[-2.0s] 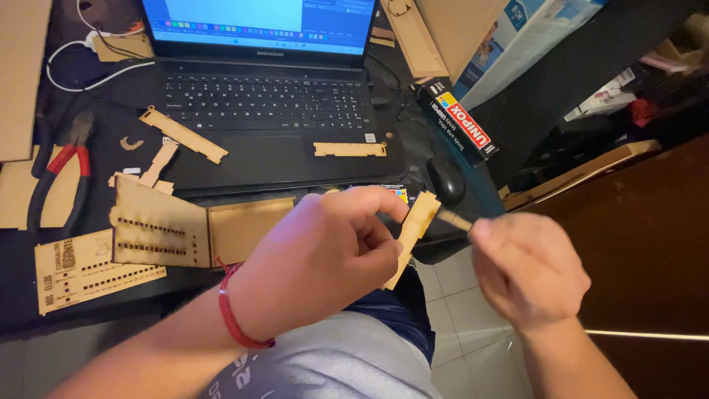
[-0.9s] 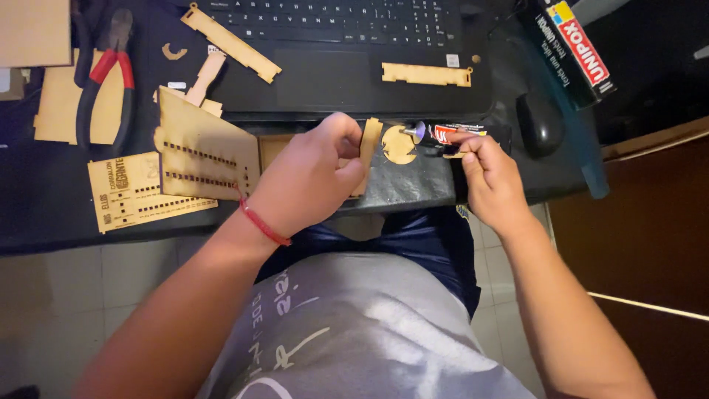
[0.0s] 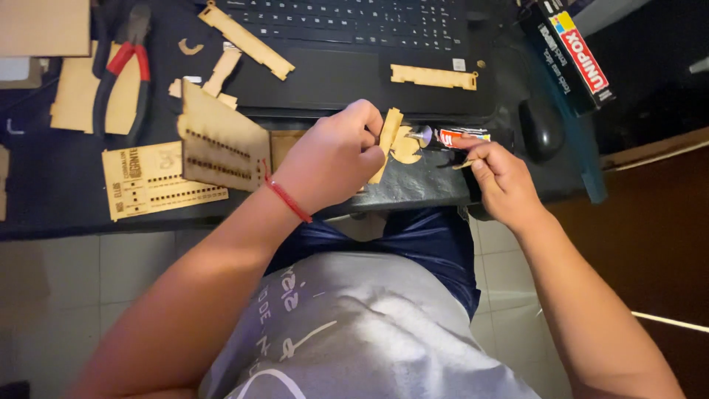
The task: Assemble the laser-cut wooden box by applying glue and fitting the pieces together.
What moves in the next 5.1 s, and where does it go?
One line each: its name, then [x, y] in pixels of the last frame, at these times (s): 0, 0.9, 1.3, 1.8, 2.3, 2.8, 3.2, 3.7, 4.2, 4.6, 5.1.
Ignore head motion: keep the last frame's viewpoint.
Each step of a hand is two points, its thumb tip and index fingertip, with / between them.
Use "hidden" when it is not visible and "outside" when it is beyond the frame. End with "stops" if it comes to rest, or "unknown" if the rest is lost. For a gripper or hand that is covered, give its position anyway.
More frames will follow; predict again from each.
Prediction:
notched wooden side strip: [387, 143] [377, 147] [377, 149] [376, 152] [407, 153] [427, 181] [432, 187] [431, 184] [437, 188] [434, 175] [404, 137]
small wooden glue applicator stick: [465, 164] [419, 149] [420, 144] [447, 130] [502, 124] [492, 145] [497, 151] [502, 154] [510, 142] [545, 150] [477, 162]
left hand: [373, 150]/[372, 142] [368, 153]/[372, 138] [365, 158]/[369, 141] [364, 159]/[369, 143] [383, 156]/[401, 158] [401, 187]/[412, 187] [406, 190]/[412, 193] [403, 192]/[409, 195] [405, 196]/[421, 196] [403, 188]/[416, 182] [386, 157]/[394, 168]
right hand: [474, 156]/[468, 160] [428, 162]/[427, 155] [429, 158]/[429, 150] [454, 148]/[453, 138] [531, 136]/[528, 131] [520, 151]/[522, 145] [525, 153]/[526, 153] [535, 154]/[534, 155] [536, 150]/[534, 145] [569, 162]/[564, 151] [494, 169]/[491, 179]

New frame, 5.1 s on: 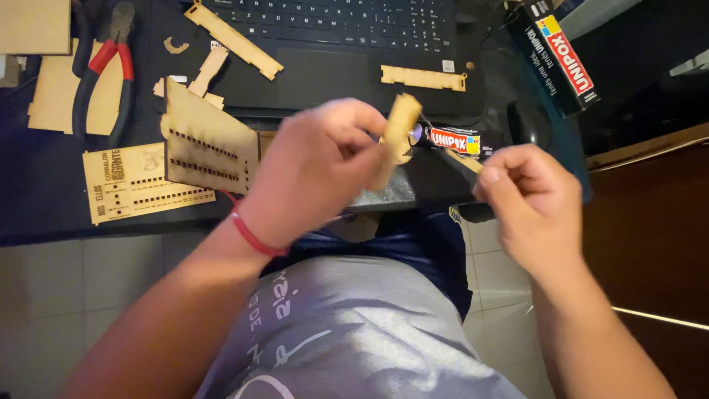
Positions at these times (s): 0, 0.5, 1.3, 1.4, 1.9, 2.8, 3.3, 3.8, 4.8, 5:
notched wooden side strip: [394, 137] [370, 139] [366, 148] [371, 149] [409, 110] [416, 100] [415, 102] [428, 121] [442, 141] [442, 142]
small wooden glue applicator stick: [468, 163] [411, 145] [429, 145] [441, 146] [472, 149] [444, 158] [455, 159] [445, 171] [460, 169] [451, 184]
left hand: [376, 158]/[384, 169] [354, 151]/[361, 139] [348, 161]/[360, 148] [355, 162]/[365, 154] [394, 122]/[395, 116] [409, 112]/[406, 108] [406, 115]/[407, 109] [413, 127]/[422, 124] [418, 146]/[436, 151] [418, 147]/[436, 152]
right hand: [484, 169]/[481, 179] [424, 157]/[423, 165] [443, 161]/[443, 158] [456, 162]/[456, 160] [489, 158]/[491, 155] [453, 172]/[459, 177] [463, 173]/[472, 179] [463, 178]/[466, 186] [482, 175]/[483, 175] [477, 185]/[476, 187]

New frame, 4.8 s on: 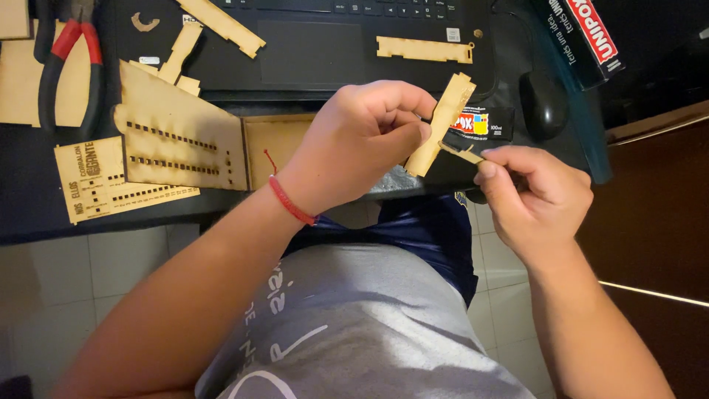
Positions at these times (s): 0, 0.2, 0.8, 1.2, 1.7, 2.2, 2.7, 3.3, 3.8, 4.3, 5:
notched wooden side strip: [441, 124] [441, 126] [444, 124] [443, 128] [451, 140] [454, 153] [449, 163] [439, 160] [420, 144] [378, 88] [374, 116]
small wooden glue applicator stick: [463, 154] [452, 171] [450, 183] [460, 169] [476, 157] [477, 158] [464, 175] [495, 173] [468, 150] [406, 133] [412, 136]
left hand: [414, 131]/[434, 136] [413, 132]/[435, 137] [413, 133]/[432, 140] [415, 135]/[435, 136] [428, 142]/[451, 141] [437, 156]/[463, 154] [439, 166]/[455, 172] [417, 167]/[433, 161] [397, 156]/[407, 147] [337, 106]/[353, 114] [342, 123]/[366, 131]
right hand: [487, 160]/[488, 160] [481, 172]/[481, 174] [478, 188]/[478, 189] [484, 176]/[488, 177] [499, 167]/[502, 168] [488, 171]/[493, 168] [481, 189]/[483, 189] [510, 181]/[514, 183] [486, 152]/[486, 153] [425, 144]/[423, 143] [427, 145]/[425, 141]

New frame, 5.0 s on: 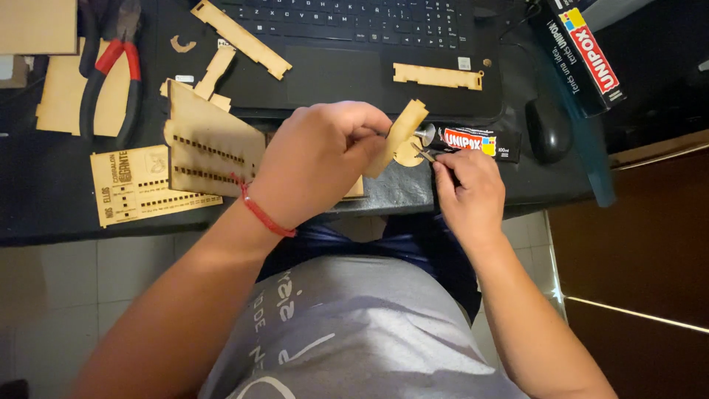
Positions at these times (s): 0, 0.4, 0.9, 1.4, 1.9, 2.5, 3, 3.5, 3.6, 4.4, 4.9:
notched wooden side strip: [397, 137] [404, 151] [403, 153] [391, 149] [393, 141] [395, 141] [412, 169] [412, 163] [414, 164] [424, 182] [428, 185]
small wooden glue applicator stick: [425, 155] [433, 161] [436, 163] [429, 151] [421, 152] [444, 148] [459, 152] [462, 154] [465, 156] [484, 170] [492, 167]
left hand: [366, 143]/[388, 150] [379, 151]/[398, 162] [380, 157]/[382, 172] [374, 152]/[371, 168] [369, 142]/[376, 148] [376, 143]/[385, 151] [386, 171]/[393, 183] [389, 167]/[387, 177] [393, 167]/[387, 176] [393, 179]/[402, 184] [401, 181]/[408, 184]
right hand: [440, 164]/[438, 161] [450, 165]/[448, 162] [455, 166]/[458, 157] [448, 165]/[448, 164] [434, 162]/[432, 156] [461, 161]/[453, 148] [486, 161]/[477, 156] [497, 161]/[483, 160] [500, 165]/[484, 164] [510, 165]/[502, 167] [517, 163]/[513, 162]

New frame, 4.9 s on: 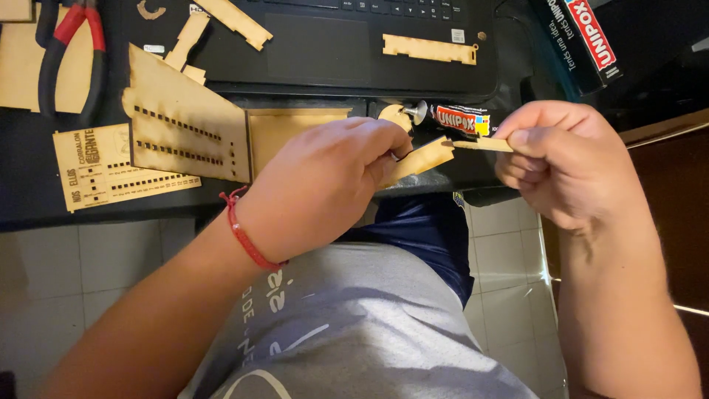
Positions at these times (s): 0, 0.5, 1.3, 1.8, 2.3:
notched wooden side strip: [417, 162] [414, 163] hidden hidden [382, 139]
small wooden glue applicator stick: [484, 144] [485, 135] [406, 137] [412, 155] hidden
left hand: [387, 158]/[395, 161] [384, 162]/[391, 165] [339, 97]/[346, 134] [402, 102]/[388, 115] [305, 177]/[306, 187]
right hand: [510, 139]/[505, 138] [516, 133]/[506, 129] [436, 148]/[433, 145] [404, 126]/[423, 139] [392, 147]/[399, 167]

